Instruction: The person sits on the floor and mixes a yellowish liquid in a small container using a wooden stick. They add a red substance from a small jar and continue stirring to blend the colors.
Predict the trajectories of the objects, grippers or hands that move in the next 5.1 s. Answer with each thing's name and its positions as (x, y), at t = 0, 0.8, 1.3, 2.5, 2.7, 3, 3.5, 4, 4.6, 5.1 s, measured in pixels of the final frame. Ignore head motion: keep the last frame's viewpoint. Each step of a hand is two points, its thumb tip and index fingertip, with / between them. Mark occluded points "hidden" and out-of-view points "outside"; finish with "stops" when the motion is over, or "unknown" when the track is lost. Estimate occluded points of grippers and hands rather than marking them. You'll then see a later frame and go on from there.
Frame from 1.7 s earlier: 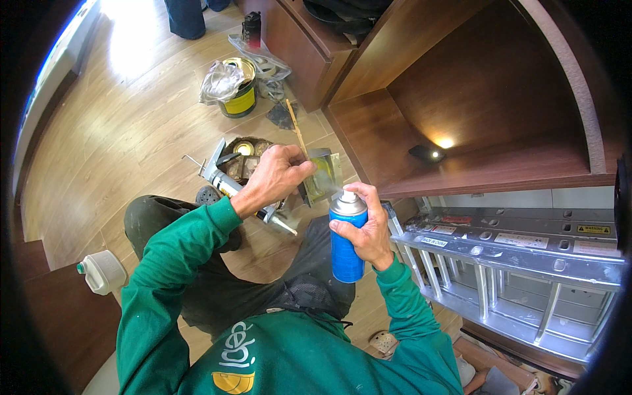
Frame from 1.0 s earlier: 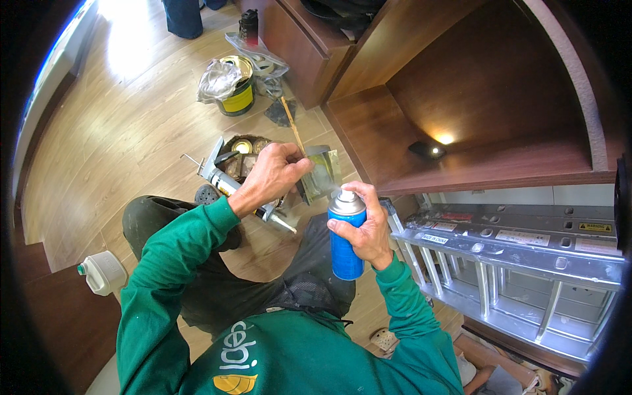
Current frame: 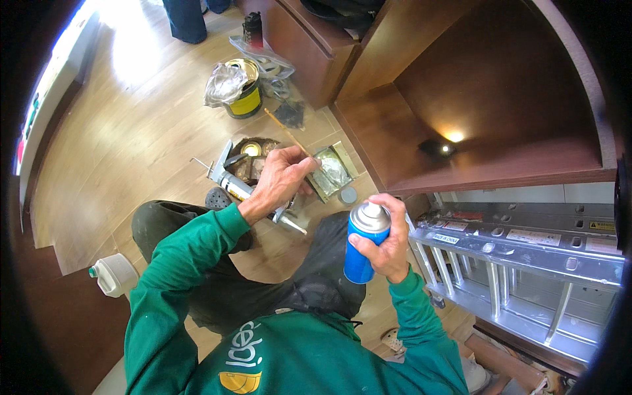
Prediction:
blue spray can: (364, 244) (359, 237) (402, 220) (395, 242) (395, 242) (395, 242) (391, 243) stops
small square mixing container: (329, 173) (330, 176) (285, 117) (286, 134) (271, 134) (275, 141) (286, 144) (319, 162) (332, 158) (331, 154)
thin wooden stick brush: (289, 135) (292, 135) (239, 94) (249, 106) (241, 110) (245, 111) (255, 113) (277, 124) (291, 115) (292, 117)
gray spray can cap: (348, 196) (348, 196) (348, 196) (348, 196) (344, 191) (413, 235) (405, 246) hidden hidden hidden
left hand: (316, 160)/(316, 164) (315, 161)/(316, 167) (260, 104)/(265, 112) (264, 118)/(266, 124) (252, 115)/(256, 120) (254, 119)/(259, 120) (269, 124)/(271, 128) (300, 144)/(302, 146) (316, 141)/(316, 150) (312, 136)/(312, 145)
right hand: (357, 230)/(382, 192) (346, 231)/(371, 187) (394, 216)/(424, 203) (348, 203)/(360, 190) (335, 197)/(345, 183) (398, 237)/(413, 230) (398, 241)/(408, 243) (398, 239)/(407, 244) (395, 236)/(405, 235) (394, 239)/(403, 238)

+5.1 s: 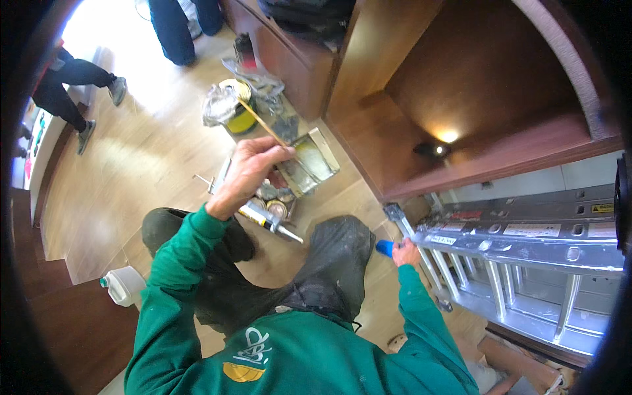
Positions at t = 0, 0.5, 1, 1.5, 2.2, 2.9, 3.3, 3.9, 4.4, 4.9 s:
blue spray can: (387, 249) (373, 250) stops
small square mixing container: (309, 163) (319, 184) (314, 188) (316, 181) (317, 179) (320, 176) (322, 183) (330, 183) (333, 200) (334, 200)
thin wooden stick brush: (271, 132) (296, 145) (350, 149) (364, 207) (365, 218) (365, 197) (367, 201) (367, 191) (378, 200) (383, 208)
left hand: (290, 148)/(293, 156) (307, 169)/(306, 177) (309, 170)/(304, 180) (308, 159)/(306, 173) (306, 160)/(307, 173) (306, 160)/(310, 172) (309, 163)/(312, 177) (311, 216)/(320, 161) (306, 225)/(327, 178) (305, 226)/(327, 178)
right hand: (394, 244)/(404, 243) (375, 179)/(377, 171) (343, 142)/(342, 145) (362, 199)/(358, 193) (361, 217)/(358, 209) (362, 202)/(364, 191) (371, 199)/(367, 193) (378, 192)/(369, 185) (379, 201)/(370, 200) (378, 209)/(372, 206)

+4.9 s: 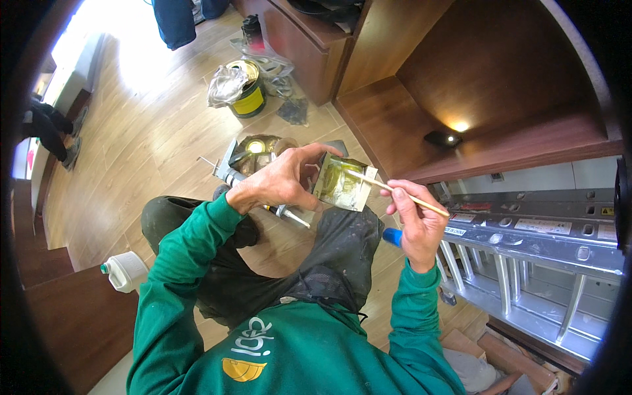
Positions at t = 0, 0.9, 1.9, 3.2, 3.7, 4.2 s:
small square mixing container: (346, 183) (342, 176) (341, 172) stops
thin wooden stick brush: (398, 193) (391, 209) (390, 197) (389, 194) (382, 200) (381, 194)
left hand: (314, 209)/(338, 159) (317, 204)/(337, 151) (318, 199)/(332, 147) stops
right hand: (393, 193)/(387, 190) (378, 205)/(375, 198) (378, 197)/(374, 192) (378, 186)/(375, 179) (374, 196)/(372, 194) (380, 194)/(372, 187)

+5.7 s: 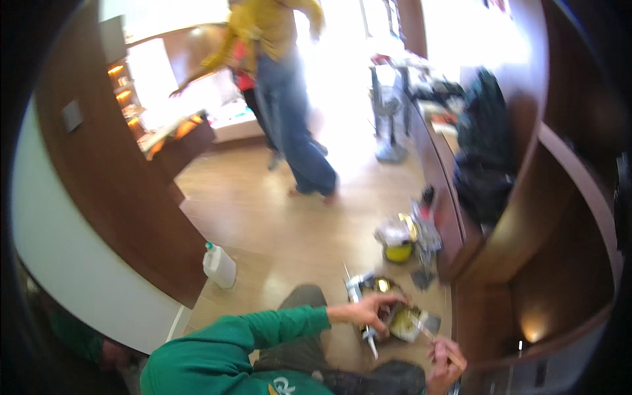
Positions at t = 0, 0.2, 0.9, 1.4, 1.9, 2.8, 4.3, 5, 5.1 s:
small square mixing container: (408, 322) (400, 317) (398, 312) (412, 309) (411, 305) (409, 317) (407, 320) (408, 311) (409, 311)
thin wooden stick brush: (429, 334) (427, 352) (406, 347) (420, 351) (417, 341) (413, 346) (410, 345) (422, 334) (409, 339)
left hand: (384, 335)/(409, 304) (378, 335)/(401, 298) (378, 329)/(400, 291) (393, 329)/(407, 287) (394, 325)/(408, 286) (390, 330)/(413, 299) (385, 334)/(407, 300) (389, 328)/(406, 292) (389, 329)/(406, 293)
right hand: (440, 344)/(436, 337) (431, 356)/(431, 347) (409, 347)/(411, 339) (418, 347)/(424, 340) (414, 337)/(415, 333) (411, 348)/(411, 340) (416, 342)/(416, 337) (418, 334)/(419, 329) (414, 334)/(416, 328)

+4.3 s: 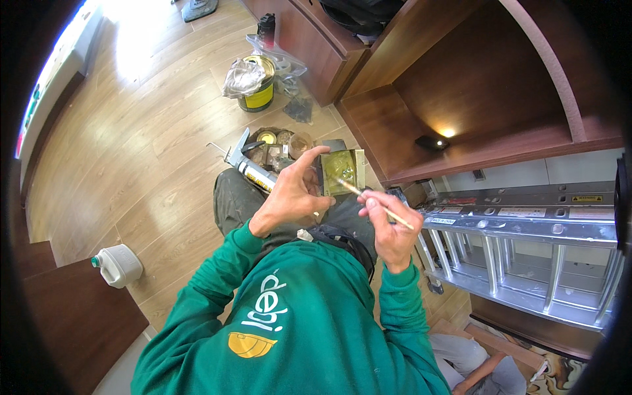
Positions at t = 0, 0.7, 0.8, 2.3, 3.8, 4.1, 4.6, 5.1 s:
small square mixing container: (342, 172) (335, 161) (335, 161) (316, 165) (304, 159) (282, 152) (239, 172) (201, 162)
thin wooden stick brush: (374, 203) (379, 185) (369, 198) (369, 209) (349, 212) (350, 207) (279, 200) (225, 204)
left hand: (329, 201)/(326, 150) (327, 191)/(317, 141) (326, 192)/(318, 142) (314, 192)/(302, 149) (305, 186)/(287, 143) (286, 178)/(266, 138) (246, 200)/(223, 158) (213, 186)/(186, 155)
right hand: (378, 196)/(373, 190) (376, 188)/(371, 180) (371, 189)/(367, 182) (372, 215)/(369, 201) (349, 223)/(345, 213) (354, 213)/(347, 202) (257, 190)/(258, 182) (257, 215)/(248, 185)

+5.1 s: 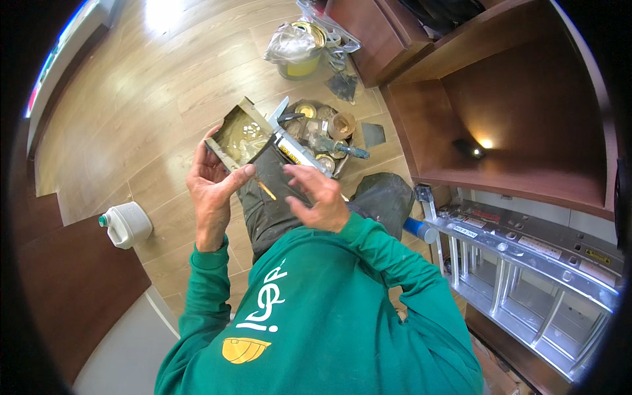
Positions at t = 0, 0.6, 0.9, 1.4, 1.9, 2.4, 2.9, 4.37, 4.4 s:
small square mixing container: (240, 136) (229, 127) (231, 120) (246, 109) (251, 116) (240, 122) stops
thin wooden stick brush: (263, 187) (252, 175) (253, 167) (267, 157) (272, 164) (264, 169) (262, 167) (266, 163) (266, 163)
clear plastic cup with brown residue: (342, 125) (341, 126) (340, 126) (383, 133) (374, 139) stops
putty knife with blue-gray handle: (341, 148) (341, 148) (341, 148) (341, 148) (341, 148) (341, 148) (329, 158) (332, 174) (332, 174)
left hand: (252, 166)/(222, 125) (241, 153)/(207, 117) (245, 145)/(210, 108) (261, 134)/(226, 97) (265, 140)/(228, 104) (256, 148)/(217, 112) (255, 145)/(217, 112) (258, 143)/(221, 112) (259, 142)/(221, 111)
right hand: (292, 199)/(288, 166) (334, 142)/(355, 115) (331, 139)/(347, 113) (373, 141)/(394, 126) (364, 147)/(386, 133) (316, 136)/(327, 134) (327, 169)/(330, 168) (326, 126)/(330, 125) (332, 132)/(336, 131)

